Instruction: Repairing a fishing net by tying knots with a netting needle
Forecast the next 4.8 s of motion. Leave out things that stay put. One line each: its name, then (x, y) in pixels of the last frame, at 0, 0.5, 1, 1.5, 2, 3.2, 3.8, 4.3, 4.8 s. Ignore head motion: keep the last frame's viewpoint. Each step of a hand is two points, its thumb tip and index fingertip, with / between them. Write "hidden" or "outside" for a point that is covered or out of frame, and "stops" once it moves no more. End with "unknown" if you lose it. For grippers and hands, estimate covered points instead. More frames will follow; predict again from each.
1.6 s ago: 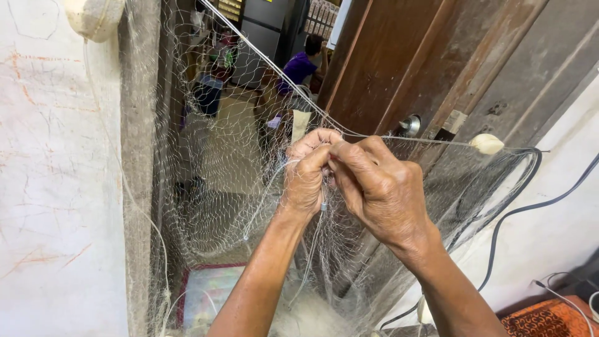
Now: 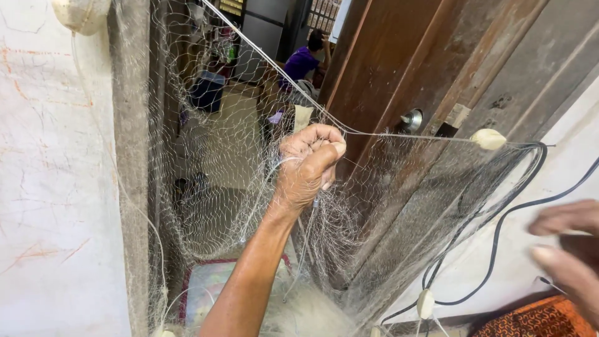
red netting needle: hidden (528, 193) (538, 150) (526, 125) (402, 138) (392, 145) (384, 162) hidden hidden
right hand: (535, 249)/(538, 226) (472, 192)/(481, 210) (485, 127)/(481, 128) (490, 98)/(495, 122) (357, 145)/(367, 135) (349, 143)/(352, 143) (340, 148)/(339, 142) (344, 147)/(343, 149) (343, 148)/(347, 158)

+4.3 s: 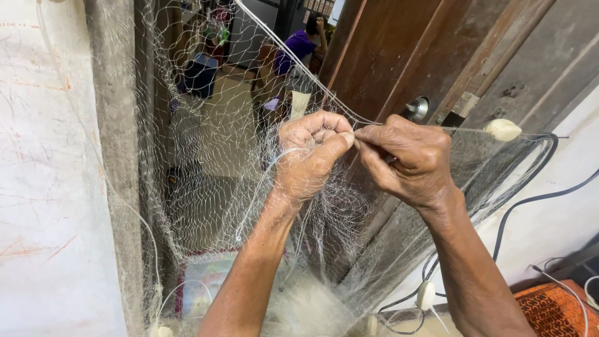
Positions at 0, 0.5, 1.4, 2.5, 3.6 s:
red netting needle: hidden hidden (398, 149) (405, 154) (418, 249)
right hand: (357, 137)/(356, 140) (356, 138)/(361, 150) (365, 130)/(364, 143) (373, 138)/(378, 148) (364, 220)/(372, 235)

